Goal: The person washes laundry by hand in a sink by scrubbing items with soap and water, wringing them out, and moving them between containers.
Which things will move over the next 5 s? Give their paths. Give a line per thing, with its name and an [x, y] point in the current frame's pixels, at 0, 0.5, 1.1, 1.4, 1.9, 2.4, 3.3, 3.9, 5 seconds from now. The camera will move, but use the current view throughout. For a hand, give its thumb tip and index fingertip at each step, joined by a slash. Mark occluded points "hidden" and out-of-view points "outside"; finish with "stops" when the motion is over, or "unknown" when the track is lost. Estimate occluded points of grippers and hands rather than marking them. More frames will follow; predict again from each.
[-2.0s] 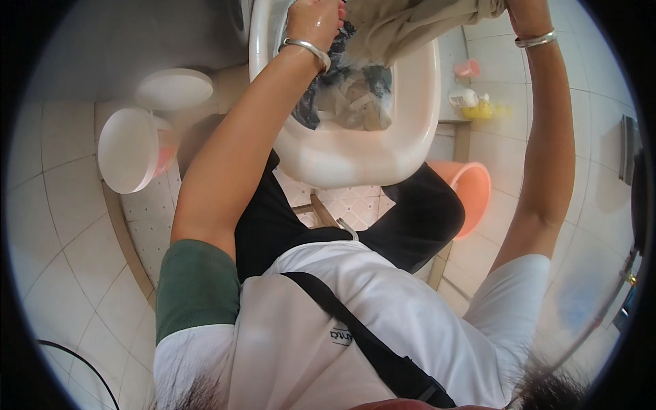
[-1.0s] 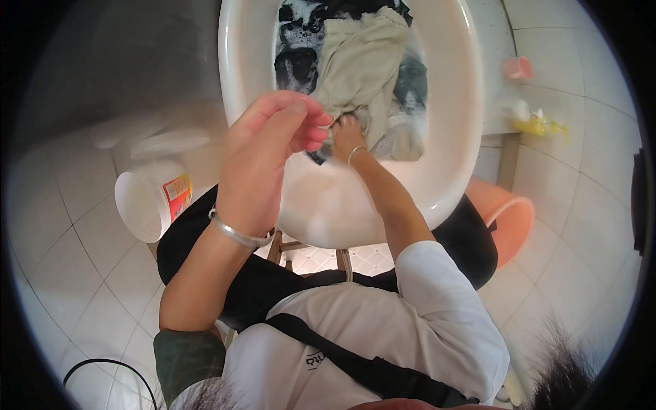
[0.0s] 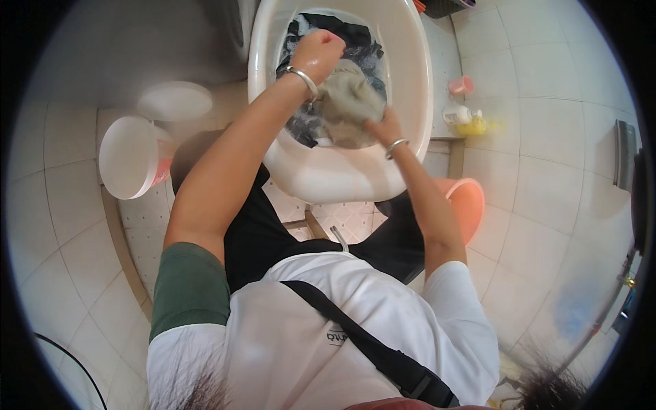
large khaki garment: [351, 98] [379, 91] [381, 101] [397, 118] [377, 135] [347, 140] [413, 110] [435, 87] [384, 93]
left hand: [342, 43]/[341, 47] [394, 61]/[390, 39] [411, 103]/[410, 86] [416, 119]/[424, 118] [421, 128]/[411, 129] [397, 127]/[389, 120] [390, 52]/[379, 55] [354, 74]/[385, 96] [358, 41]/[377, 43]
right hand: [366, 121]/[379, 109] [406, 72]/[410, 41] [436, 44]/[423, 33] [462, 59]/[419, 33] [387, 68]/[383, 65] [360, 82]/[372, 72] [428, 100]/[427, 89] [476, 89]/[467, 73] [439, 91]/[432, 90]

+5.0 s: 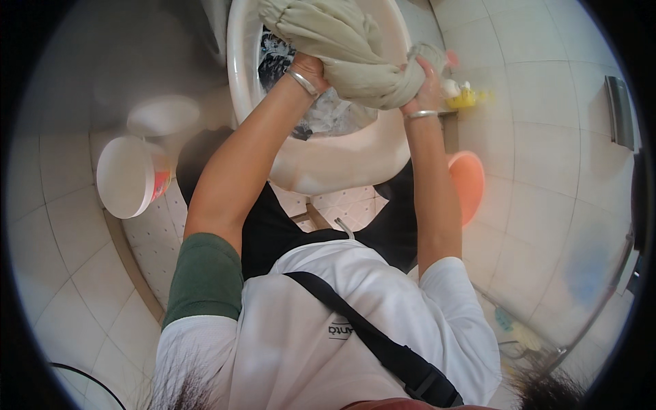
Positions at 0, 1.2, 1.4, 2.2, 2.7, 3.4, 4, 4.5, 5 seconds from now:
large khaki garment: [361, 70] [387, 58] [389, 48] [371, 38] [401, 53] [369, 48] [313, 70] [388, 52] [488, 153]
left hand: [320, 21]/[343, 21] [369, 79]/[352, 47] [363, 90]/[347, 45] [336, 71]/[347, 82] [330, 42]/[365, 51] [402, 91]/[394, 87] [392, 143]/[390, 138] [363, 34]/[359, 33] [323, 45]/[320, 47]
right hand: [419, 58]/[412, 58] [419, 18]/[425, 15] [424, 8]/[433, 4] outside [458, 33]/[441, 31] [369, 68]/[364, 57] [321, 80]/[315, 66] [424, 23]/[427, 17] [538, 143]/[537, 143]

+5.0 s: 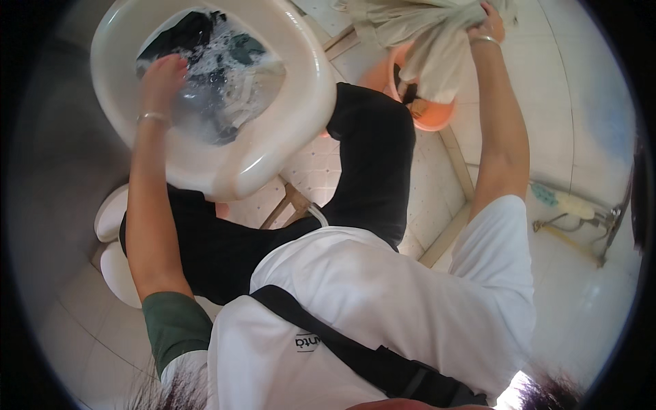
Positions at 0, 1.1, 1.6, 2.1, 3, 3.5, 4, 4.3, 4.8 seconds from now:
large khaki garment: [430, 36] [408, 91] stops
small dark green garment: [246, 48] [246, 48] [246, 48] hidden hidden [211, 111] [239, 104] [247, 101] [221, 123]
small light grey-beige garment: [251, 90] [247, 93] [217, 104] [223, 93] [206, 122] [222, 40] stops
left hand: [175, 54]/[178, 56] [232, 115]/[229, 116] [200, 109]/[222, 111] [222, 92]/[223, 93] [181, 98]/[195, 98] [201, 91]/[201, 88] [221, 108]/[219, 111] [212, 105]/[219, 118] [200, 101]/[217, 93]
right hand: outside/[482, 1] [261, 82]/[262, 72] [213, 133]/[213, 127] [231, 70]/[236, 71] [187, 120]/[195, 115] [220, 106]/[212, 99] [249, 110]/[246, 103] [246, 93]/[253, 82] [202, 108]/[204, 107]

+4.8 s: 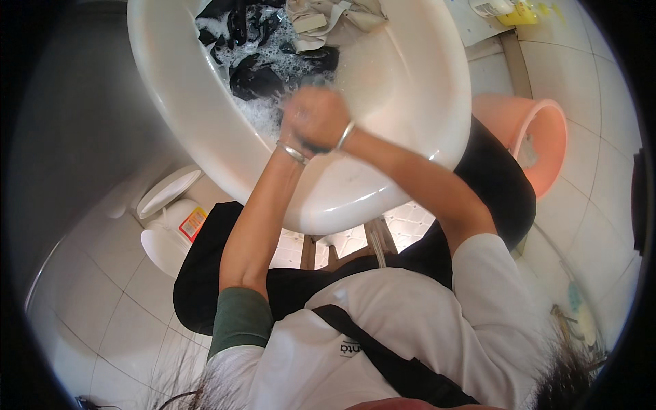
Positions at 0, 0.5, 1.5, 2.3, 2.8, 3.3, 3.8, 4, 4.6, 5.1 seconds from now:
small dark green garment: [311, 135] [324, 106] [342, 107] [326, 112] [345, 94] [315, 119] [339, 86] [327, 94] [297, 123] [343, 88]
left hand: [286, 95]/[312, 91] [305, 95]/[315, 102] [316, 108]/[313, 107] [324, 95]/[338, 101] [306, 98]/[306, 103] [302, 89]/[324, 99] [319, 110]/[316, 110] [315, 98]/[304, 96] [290, 87]/[320, 96] [313, 105]/[312, 109]
right hand: [288, 115]/[291, 111] [330, 102]/[335, 87] [353, 95]/[353, 81] [310, 80]/[319, 77] [358, 77]/[365, 62] [284, 155]/[292, 147] [363, 69]/[366, 48] [348, 105]/[342, 88] [287, 167]/[289, 154] [360, 55]/[365, 42]

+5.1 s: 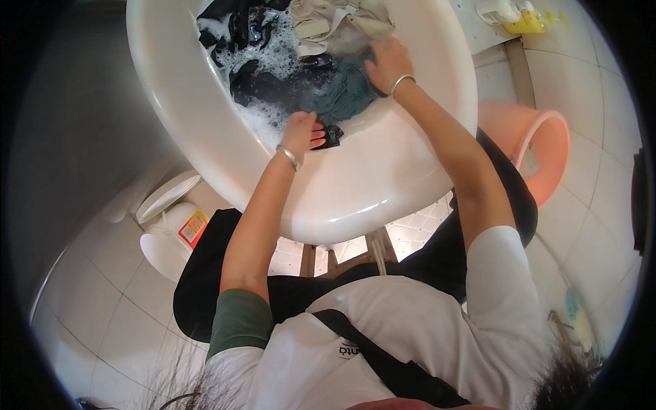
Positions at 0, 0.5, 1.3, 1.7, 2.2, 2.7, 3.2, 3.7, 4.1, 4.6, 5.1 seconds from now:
small dark green garment: [346, 92] [340, 88] [307, 104] [320, 125] [336, 155] [293, 65] [505, 112] [531, 167] stops
small light grey-beige garment: [334, 25] [334, 25] [334, 25] [334, 25] [334, 25] [334, 25] [334, 25] [334, 25] [334, 25] [346, 46] [327, 115]
left hand: [315, 111]/[314, 114] [310, 106]/[310, 109] [286, 98]/[306, 95] [252, 101]/[301, 98] [362, 201]/[386, 195] [364, 144]/[354, 140] [321, 116]/[304, 89] [300, 119]/[292, 108] [328, 133]/[322, 121] [289, 132]/[283, 119] [302, 105]/[330, 117]
right hand: [365, 59]/[370, 46] [346, 96]/[356, 80] [293, 74]/[305, 70] [333, 101]/[309, 103] [283, 169]/[257, 141] [268, 112]/[284, 63] [539, 98]/[538, 89] [563, 139]/[559, 134] [390, 52]/[385, 39] [359, 98]/[353, 81] [327, 130]/[329, 113]

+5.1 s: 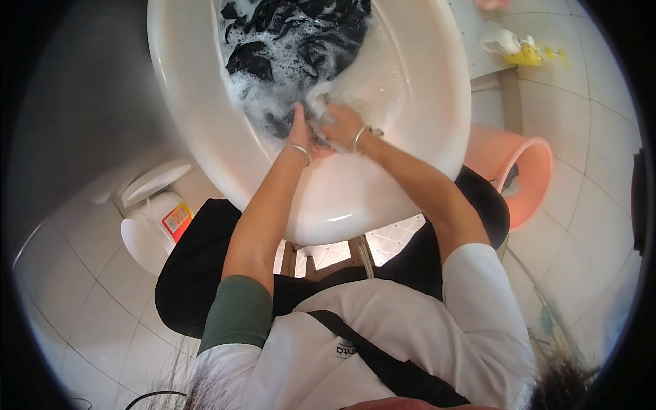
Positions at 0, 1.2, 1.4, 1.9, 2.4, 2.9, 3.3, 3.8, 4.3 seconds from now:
small light grey-beige garment: [323, 113] [293, 135] [306, 110] [331, 88] [335, 81] [312, 90] [321, 77] [333, 77] [305, 120]
left hand: [300, 102]/[323, 117] [302, 101]/[318, 114] [312, 96]/[322, 100] [329, 135]/[333, 114] [337, 130]/[337, 108] [330, 130]/[333, 112] [331, 132]/[335, 111] [333, 125]/[343, 106] [293, 93]/[314, 91]
right hand: [321, 127]/[323, 112] [288, 161]/[299, 150] [299, 117]/[306, 110] [333, 99]/[339, 90] [343, 59]/[351, 51] [308, 98]/[318, 97] [326, 90]/[332, 85] [340, 58]/[347, 55] [298, 148]/[300, 139]

